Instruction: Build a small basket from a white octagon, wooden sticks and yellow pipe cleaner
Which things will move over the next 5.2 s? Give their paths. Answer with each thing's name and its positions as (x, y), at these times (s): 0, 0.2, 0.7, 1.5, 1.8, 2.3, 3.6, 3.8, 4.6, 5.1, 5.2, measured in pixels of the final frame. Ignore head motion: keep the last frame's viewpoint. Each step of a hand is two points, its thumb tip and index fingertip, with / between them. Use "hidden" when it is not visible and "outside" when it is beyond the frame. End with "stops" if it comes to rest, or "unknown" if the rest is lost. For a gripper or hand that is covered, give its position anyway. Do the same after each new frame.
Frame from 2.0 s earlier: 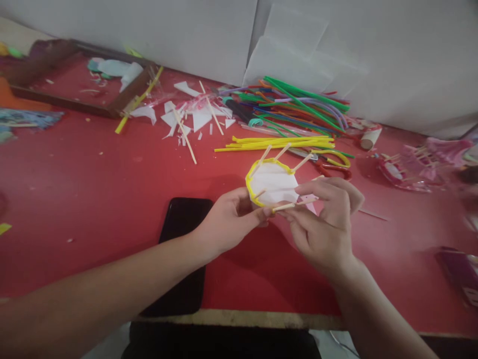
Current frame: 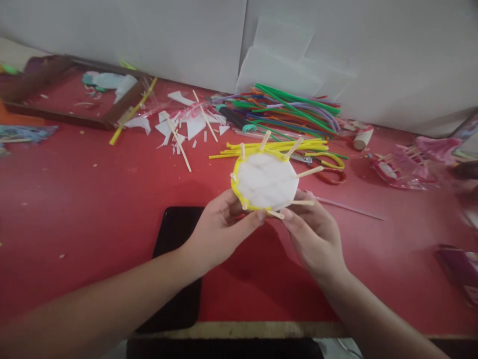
white octagon basket with wooden sticks: (265, 181) (266, 181) (268, 179) (269, 181) (270, 182) (269, 183) (258, 193) (255, 192) (258, 195) (255, 192) (254, 192)
yellow pipe cleaner: hidden hidden hidden hidden hidden hidden hidden hidden hidden (273, 71) (285, 50)
left hand: (272, 213)/(267, 194) (272, 214)/(266, 193) (272, 209)/(266, 193) (269, 207)/(257, 188) (271, 210)/(266, 195) (271, 216)/(268, 197) (273, 223)/(241, 168) (270, 220)/(238, 168) (270, 222)/(240, 171) (268, 217)/(238, 171) (267, 216)/(236, 171)
right hand: (280, 210)/(280, 194) (289, 207)/(310, 177) (285, 212)/(288, 206) (282, 209)/(286, 207) (282, 209)/(286, 207) (284, 210)/(288, 209) (330, 207)/(337, 214) (317, 179)/(316, 181) (261, 134)/(254, 135) (282, 75)/(270, 78) (294, 57)/(285, 60)

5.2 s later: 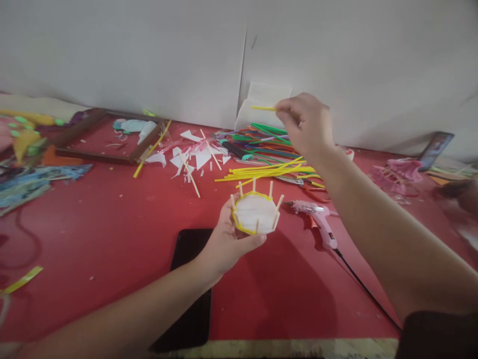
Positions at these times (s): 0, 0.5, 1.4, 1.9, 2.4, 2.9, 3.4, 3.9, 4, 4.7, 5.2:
white octagon basket with wooden sticks: (255, 213) (251, 210) (261, 211) (261, 208) (261, 208) (260, 209) (260, 205) (261, 202) (260, 204) stops
yellow pipe cleaner: (272, 109) (295, 221) (304, 233) (301, 234) (299, 236) (299, 236) (299, 236) (300, 237) (301, 238) (303, 241) (304, 240)
left hand: (268, 234)/(240, 195) (266, 228)/(244, 199) (269, 234)/(250, 193) (266, 225)/(240, 194) (256, 241)/(244, 194) (252, 221)/(243, 196) (250, 220)/(241, 189) (261, 226)/(258, 199) (261, 228)/(261, 204) (253, 217)/(261, 209) (269, 231)/(267, 214)
right hand: (279, 113)/(273, 114) (302, 218)/(296, 221) (289, 233)/(276, 232) (278, 237)/(271, 236) (278, 235)/(265, 233) (277, 233)/(268, 236) (273, 230)/(268, 225) (280, 225)/(275, 221) (279, 226)/(278, 221) (275, 233)/(273, 228) (277, 228)/(276, 225)

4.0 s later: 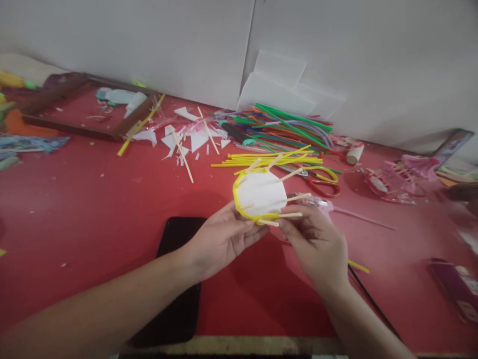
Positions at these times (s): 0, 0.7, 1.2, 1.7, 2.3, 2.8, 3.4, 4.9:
white octagon basket with wooden sticks: (260, 194) (261, 198) (260, 198) (258, 206) (262, 202) (258, 196) (260, 195) (261, 201)
left hand: (259, 221)/(261, 194) (250, 208)/(260, 199) (268, 225)/(267, 206) (277, 253)/(277, 218) (273, 238)/(272, 222) (271, 227)/(269, 209) (265, 220)/(266, 205) (268, 217)/(263, 211)
right hand: (279, 220)/(278, 214) (273, 227)/(271, 221) (276, 222)/(275, 218) (277, 228)/(277, 227) (275, 227)/(271, 228) (273, 227)/(263, 223) (276, 222)/(268, 217) (273, 226)/(270, 223)

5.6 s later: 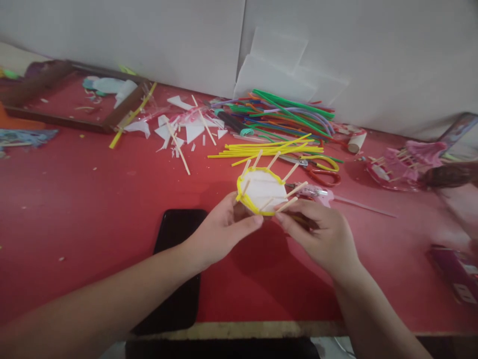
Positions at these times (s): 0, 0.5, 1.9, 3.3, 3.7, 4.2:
white octagon basket with wooden sticks: (262, 190) (264, 188) (247, 174) (239, 163) (237, 166) (243, 172)
yellow pipe cleaner: (294, 219) (292, 221) (295, 233) (270, 207) (275, 210) (257, 202)
pink hot glue gun: (320, 195) (320, 195) (320, 199) hidden hidden (307, 223)
left hand: (267, 214)/(263, 197) (268, 214)/(268, 198) (247, 193)/(248, 197) (241, 187)/(238, 189) (240, 188)/(234, 192) (244, 192)/(241, 194)
right hand: (279, 215)/(275, 216) (277, 217)/(272, 216) (317, 209)/(327, 213) unknown

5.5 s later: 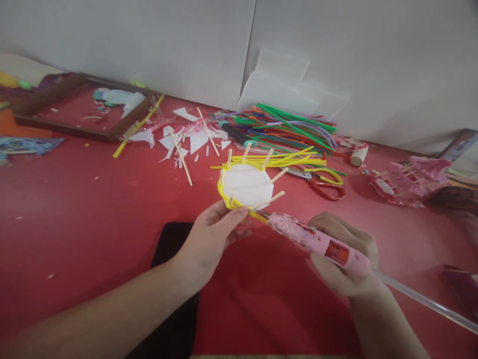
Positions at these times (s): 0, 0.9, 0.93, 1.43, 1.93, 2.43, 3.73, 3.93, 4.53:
white octagon basket with wooden sticks: (246, 186) (246, 188) (246, 188) (247, 187) (249, 188) (260, 192) (271, 211) (274, 205) (276, 206)
yellow pipe cleaner: (261, 218) (287, 234) (287, 234) (287, 233) (291, 241) (292, 246) (287, 234) (285, 234) (287, 239)
pink hot glue gun: (317, 242) (327, 236) (327, 236) (330, 222) (326, 204) (325, 213) stops
left hand: (249, 206)/(246, 209) (248, 207)/(246, 208) (248, 207)/(246, 208) (249, 207)/(246, 209) (251, 209)/(248, 210) (258, 215)/(253, 213) (264, 225)/(264, 224) (269, 231)/(269, 214) (273, 234)/(275, 216)
right hand: (313, 243)/(312, 245) (322, 241)/(323, 241) (323, 241)/(323, 241) (328, 231)/(328, 234) (322, 214)/(338, 234) (305, 226)/(314, 225) (290, 233)/(284, 223) (288, 232)/(283, 221) (291, 238)/(283, 228)

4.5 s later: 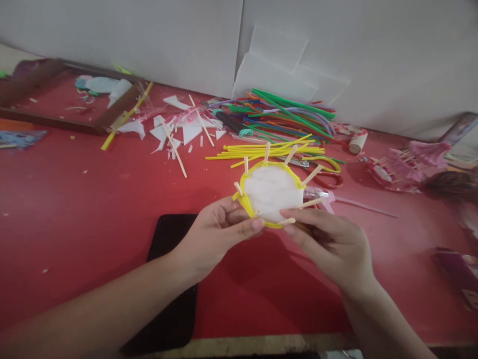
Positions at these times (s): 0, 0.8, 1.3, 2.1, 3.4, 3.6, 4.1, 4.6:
white octagon basket with wooden sticks: (272, 194) (268, 191) (265, 191) (260, 192) (248, 185) stops
yellow pipe cleaner: (282, 226) (294, 228) (294, 233) (293, 232) (297, 222) (295, 222) (263, 237) (280, 246)
left hand: (269, 222)/(270, 205) (271, 224)/(266, 207) (275, 232)/(262, 204) (271, 226)/(270, 203) (253, 221)/(250, 202) (252, 222)/(246, 205) (262, 223)/(258, 203) (262, 223)/(259, 200)
right hand: (287, 226)/(278, 216) (282, 227)/(283, 228) (276, 227)/(273, 233) (276, 229)/(270, 227) (294, 221)/(287, 226) (288, 224)/(284, 230) (272, 243)/(261, 250) (268, 229)/(270, 234)

